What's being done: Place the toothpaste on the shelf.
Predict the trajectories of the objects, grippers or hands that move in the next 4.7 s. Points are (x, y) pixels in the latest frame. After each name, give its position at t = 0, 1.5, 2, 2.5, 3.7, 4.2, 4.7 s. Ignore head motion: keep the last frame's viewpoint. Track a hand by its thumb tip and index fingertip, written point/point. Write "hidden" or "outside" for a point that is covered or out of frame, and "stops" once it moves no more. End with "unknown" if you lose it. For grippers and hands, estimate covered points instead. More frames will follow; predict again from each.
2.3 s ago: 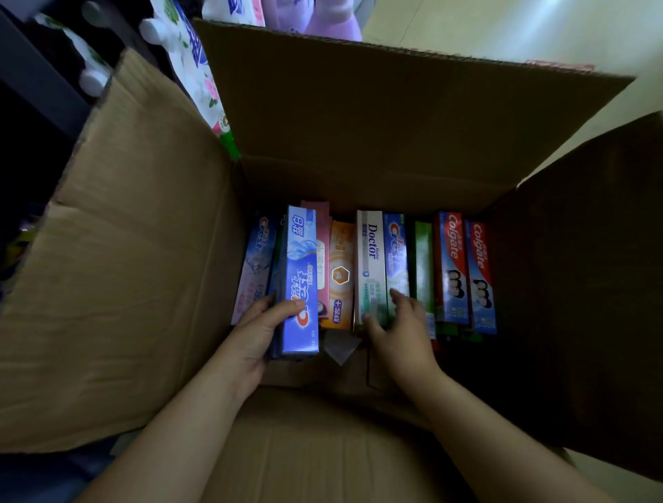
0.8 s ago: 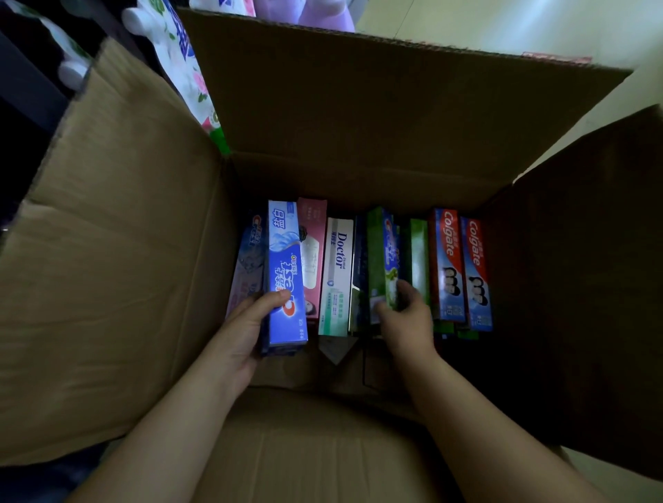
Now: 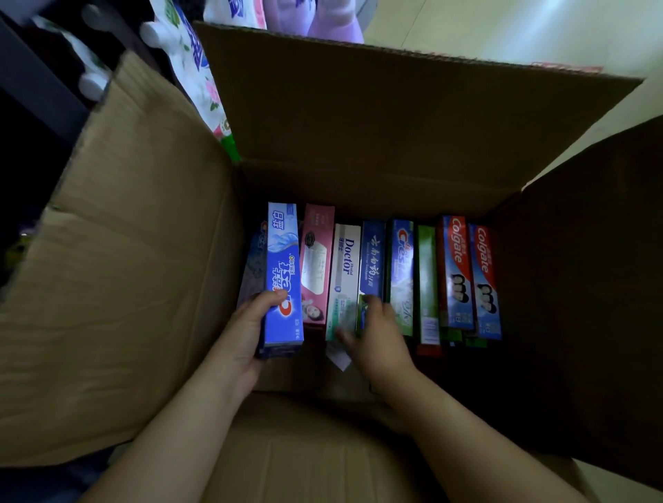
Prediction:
blue Crest toothpaste box: (283, 273) (222, 188) hidden hidden hidden hidden hidden
white and green Doctor toothpaste box: (345, 281) outside hidden hidden hidden hidden hidden
right hand: (336, 326)/(362, 294) (531, 376)/(556, 213) unknown

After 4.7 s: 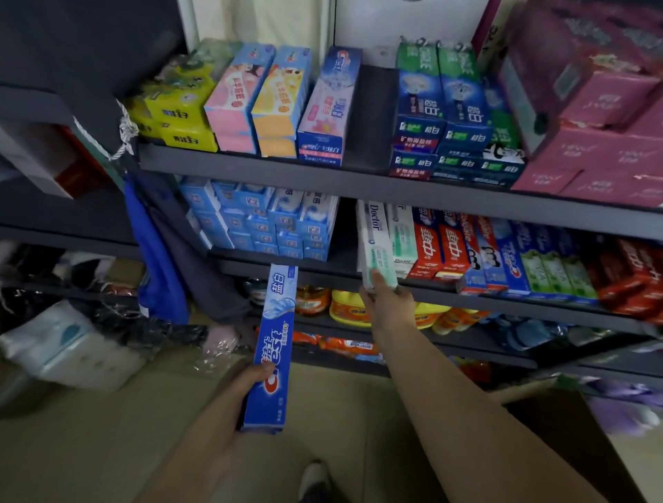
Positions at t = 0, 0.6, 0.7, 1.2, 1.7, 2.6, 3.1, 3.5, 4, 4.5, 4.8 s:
blue Crest toothpaste box: (273, 345) (279, 331) (283, 330) (341, 328) (414, 324) (538, 379) (589, 394) (595, 372) (535, 264) (519, 258) (519, 257)
blue Crest toothpaste box: hidden hidden hidden hidden (346, 337) (416, 369) (494, 379) (521, 376) (503, 365) (472, 342) (468, 337)
left hand: (283, 373)/(281, 364) (286, 362)/(286, 350) (287, 363)/(289, 347) (345, 347)/(339, 340) (349, 353)/(340, 345) (430, 383)/(419, 375) (515, 409)/(485, 381) (547, 405)/(507, 377) (520, 389)/(491, 370) (486, 361)/(464, 350) (481, 357)/(462, 347)
right hand: (369, 274)/(370, 279) (361, 253)/(358, 257) (361, 255)/(360, 256) (327, 368)/(331, 354) (414, 367)/(421, 352) (541, 424)/(539, 408) (594, 445)/(592, 425) (602, 418)/(604, 398) (546, 290)/(535, 288) (527, 286)/(529, 281) (522, 282)/(533, 278)

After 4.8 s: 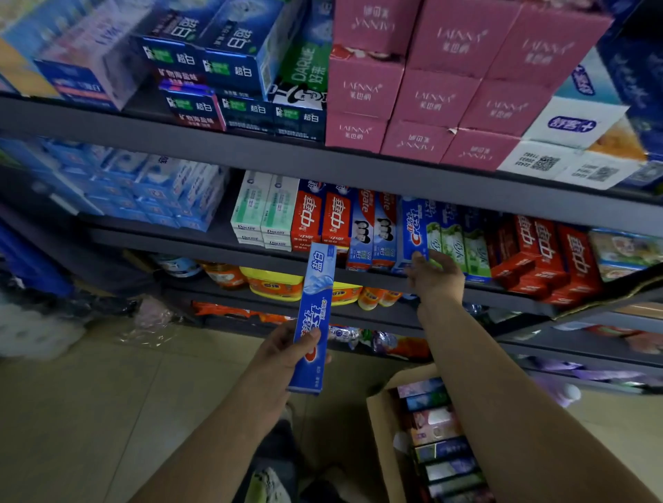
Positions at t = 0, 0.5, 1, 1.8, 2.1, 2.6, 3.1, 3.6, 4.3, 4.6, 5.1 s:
blue Crest toothpaste box: (412, 229) (410, 265) (410, 265) (410, 265) (410, 265) hidden hidden hidden hidden hidden hidden
blue Crest toothpaste box: (314, 316) (336, 302) (418, 255) (422, 230) (429, 225) hidden hidden hidden hidden hidden hidden
left hand: (318, 339)/(318, 326) (337, 312)/(340, 312) (367, 290)/(376, 291) (326, 331)/(338, 330) (372, 370)/(378, 376) (438, 465)/(444, 475) (452, 467)/(457, 475) (426, 426)/(426, 415) (418, 432)/(419, 412) (418, 425)/(418, 412) (419, 420)/(418, 409)
right hand: (413, 257)/(422, 253) (363, 308)/(357, 320) (409, 292)/(401, 304) (424, 236)/(437, 237) (472, 400)/(472, 397) outside outside (433, 450)/(435, 451) (419, 443)/(423, 442) (404, 444)/(401, 439) (412, 434)/(418, 434)

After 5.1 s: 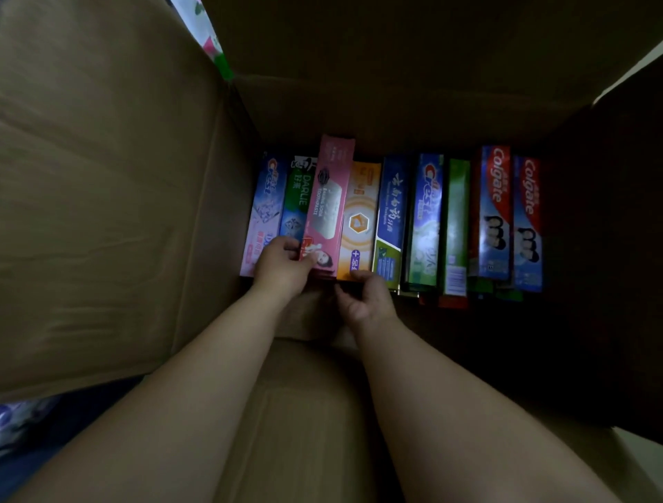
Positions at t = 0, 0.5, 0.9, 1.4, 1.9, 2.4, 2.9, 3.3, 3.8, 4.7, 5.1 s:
orange and white toothpaste box: (359, 221) (361, 214) (368, 216) (369, 235) (304, 226) (253, 250) (256, 253) (255, 253) (257, 252) hidden hidden
purple and white toothpaste box: hidden hidden (359, 283) (358, 317) (297, 330) hidden hidden hidden hidden hidden hidden
stack of pink baking soda toothpaste boxes: (328, 204) (327, 204) (328, 202) (321, 190) (321, 196) (320, 201) (318, 201) (321, 201) (317, 199) hidden hidden
left hand: (318, 251)/(301, 243) (316, 253)/(303, 244) (314, 242)/(299, 233) (349, 221)/(348, 256) (304, 236)/(313, 236) (258, 259)/(264, 255) (252, 253)/(264, 255) (254, 253)/(263, 256) (257, 255)/(268, 260) unknown
right hand: (343, 275)/(345, 264) (344, 256)/(345, 258) (356, 240)/(353, 256) (356, 265)/(351, 278) (331, 298)/(340, 321) (314, 250)/(345, 241) (290, 241)/(315, 241) (302, 247)/(325, 233) (300, 245)/(329, 237) unknown

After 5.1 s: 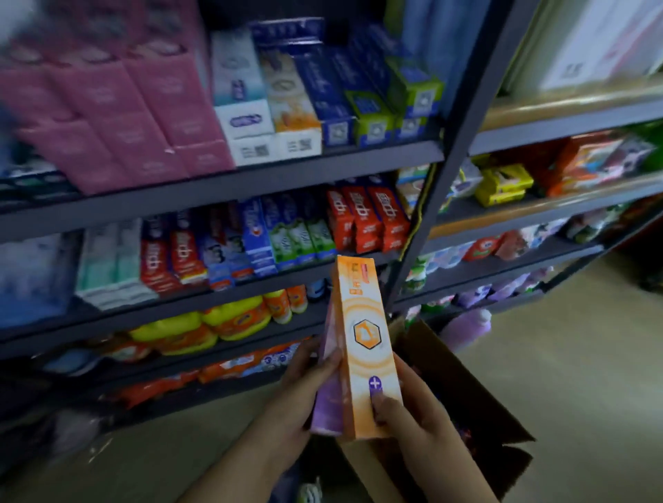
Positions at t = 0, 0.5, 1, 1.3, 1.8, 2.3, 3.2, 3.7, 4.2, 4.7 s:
orange and white toothpaste box: (366, 342) (288, 323) (316, 80) (295, 71) (287, 65) (291, 63) (291, 63) (291, 63) hidden hidden
purple and white toothpaste box: (328, 368) (254, 329) (221, 231) (221, 219) (242, 220) (275, 107) (246, 53) (236, 52) hidden hidden
left hand: (345, 360)/(337, 343) (243, 399)/(248, 332) (204, 258)/(213, 223) (192, 241)/(204, 199) (235, 250)/(222, 204) (271, 116)/(272, 97) (192, 242)/(204, 235) (325, 296)/(332, 303) (384, 378)/(389, 380) (386, 390)/(384, 388)
right hand: (373, 400)/(376, 359) outside/(319, 348) (332, 117)/(326, 108) (309, 85)/(317, 91) (309, 102)/(321, 92) (286, 147)/(293, 133) (247, 52)/(265, 54) (465, 281)/(462, 282) (428, 420)/(431, 422) (391, 407)/(396, 412)

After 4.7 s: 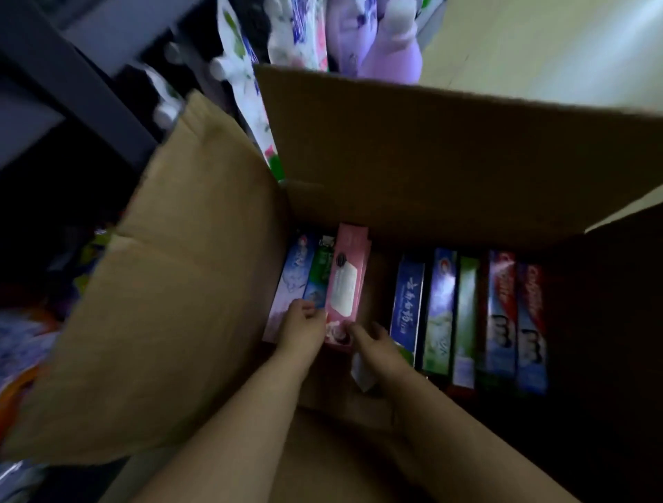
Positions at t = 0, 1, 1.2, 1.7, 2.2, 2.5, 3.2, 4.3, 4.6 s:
stack of pink baking soda toothpaste boxes: (346, 284) (353, 288) (359, 290) (350, 281) (285, 317) (279, 312) (276, 283) hidden hidden
left hand: (322, 306)/(320, 305) (335, 303)/(344, 315) (335, 304)/(346, 316) (351, 304)/(349, 298) (299, 356)/(280, 327) (298, 340)/(278, 314) (294, 318)/(285, 306) unknown
right hand: (352, 327)/(368, 324) (350, 313)/(344, 316) (356, 315)/(347, 319) (348, 326)/(343, 319) (337, 325)/(357, 323) (322, 330)/(350, 327) (343, 339)/(356, 329) unknown

